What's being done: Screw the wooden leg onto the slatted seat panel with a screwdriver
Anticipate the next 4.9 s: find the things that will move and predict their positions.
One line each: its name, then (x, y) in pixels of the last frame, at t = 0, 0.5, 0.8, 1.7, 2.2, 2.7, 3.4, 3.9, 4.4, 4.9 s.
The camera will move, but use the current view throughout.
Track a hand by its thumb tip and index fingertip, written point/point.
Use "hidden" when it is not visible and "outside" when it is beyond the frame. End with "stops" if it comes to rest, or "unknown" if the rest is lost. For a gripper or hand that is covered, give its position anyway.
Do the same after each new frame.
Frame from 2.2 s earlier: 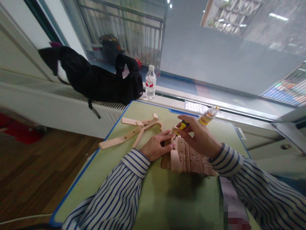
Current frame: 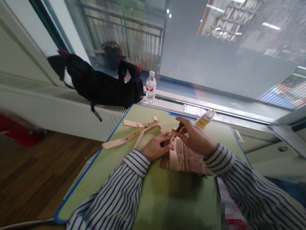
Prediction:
left hand: (174, 146)/(175, 136) (174, 146)/(174, 136) (171, 135)/(172, 126) (174, 131)/(179, 124) (174, 131)/(176, 129) (174, 131)/(177, 128) (172, 126)/(174, 124) (181, 134)/(178, 131) (180, 131)/(180, 130) (179, 131)/(180, 131)
right hand: (179, 134)/(175, 119) (179, 134)/(175, 119) (179, 135)/(175, 119) (178, 130)/(175, 119) (178, 130)/(175, 119) (178, 131)/(175, 119) (178, 130)/(175, 119) (182, 129)/(177, 115) (186, 127)/(180, 113) (183, 126)/(178, 119)

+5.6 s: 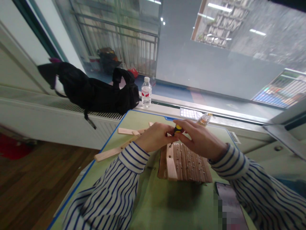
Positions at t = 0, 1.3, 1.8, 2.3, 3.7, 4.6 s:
right hand: (178, 135)/(172, 124) (176, 134)/(172, 129) (178, 133)/(175, 129) stops

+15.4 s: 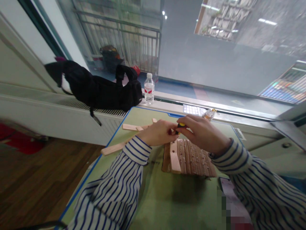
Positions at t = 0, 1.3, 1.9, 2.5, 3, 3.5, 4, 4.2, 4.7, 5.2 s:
right hand: (178, 129)/(178, 127) (179, 130)/(176, 121) (179, 128)/(178, 128) (180, 130)/(175, 129) (179, 129)/(179, 128) (180, 129)/(177, 129) (179, 129)/(178, 129) (180, 130)/(176, 125) (181, 129)/(180, 128) (181, 130)/(176, 124)

